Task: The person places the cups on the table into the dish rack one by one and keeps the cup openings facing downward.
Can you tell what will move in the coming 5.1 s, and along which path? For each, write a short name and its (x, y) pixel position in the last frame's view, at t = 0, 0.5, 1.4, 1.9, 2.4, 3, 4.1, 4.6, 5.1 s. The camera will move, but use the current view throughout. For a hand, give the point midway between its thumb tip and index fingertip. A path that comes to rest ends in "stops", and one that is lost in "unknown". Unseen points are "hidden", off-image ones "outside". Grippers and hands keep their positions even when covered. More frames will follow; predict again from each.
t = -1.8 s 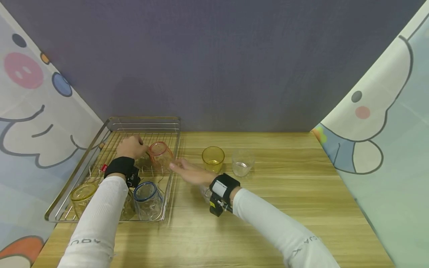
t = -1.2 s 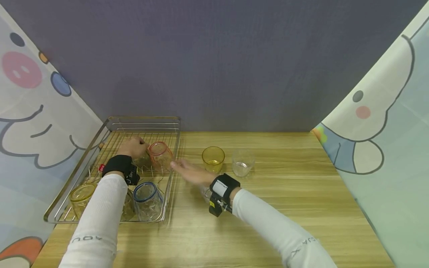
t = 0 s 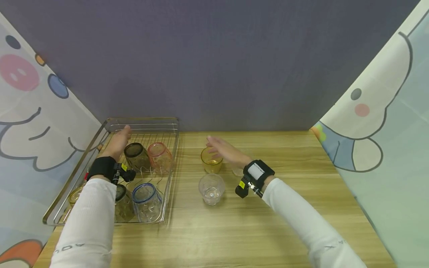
clear smooth glass cup: (241, 163) (241, 163) (241, 163) (241, 163) (243, 166) (251, 173) (251, 173) (253, 171) (248, 155)
left hand: (123, 126) (122, 123) (155, 117) (189, 136) (199, 150) (198, 147) (180, 127) (146, 106) (148, 89)
right hand: (206, 139) (232, 127) (234, 149) (232, 159) (237, 165) (249, 178) (249, 178) (249, 174) (245, 154)

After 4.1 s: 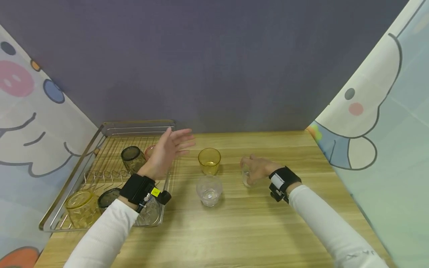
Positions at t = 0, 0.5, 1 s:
clear smooth glass cup: (249, 173) (250, 171) (245, 155)
left hand: (177, 129) (143, 109) (145, 91)
right hand: (247, 178) (247, 174) (242, 155)

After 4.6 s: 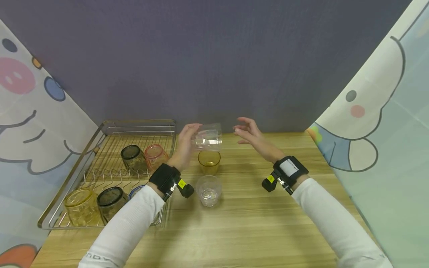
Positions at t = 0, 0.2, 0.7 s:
clear smooth glass cup: (208, 138) (200, 133) (183, 129)
left hand: (198, 125) (189, 122) (171, 117)
right hand: (238, 124) (245, 121) (251, 121)

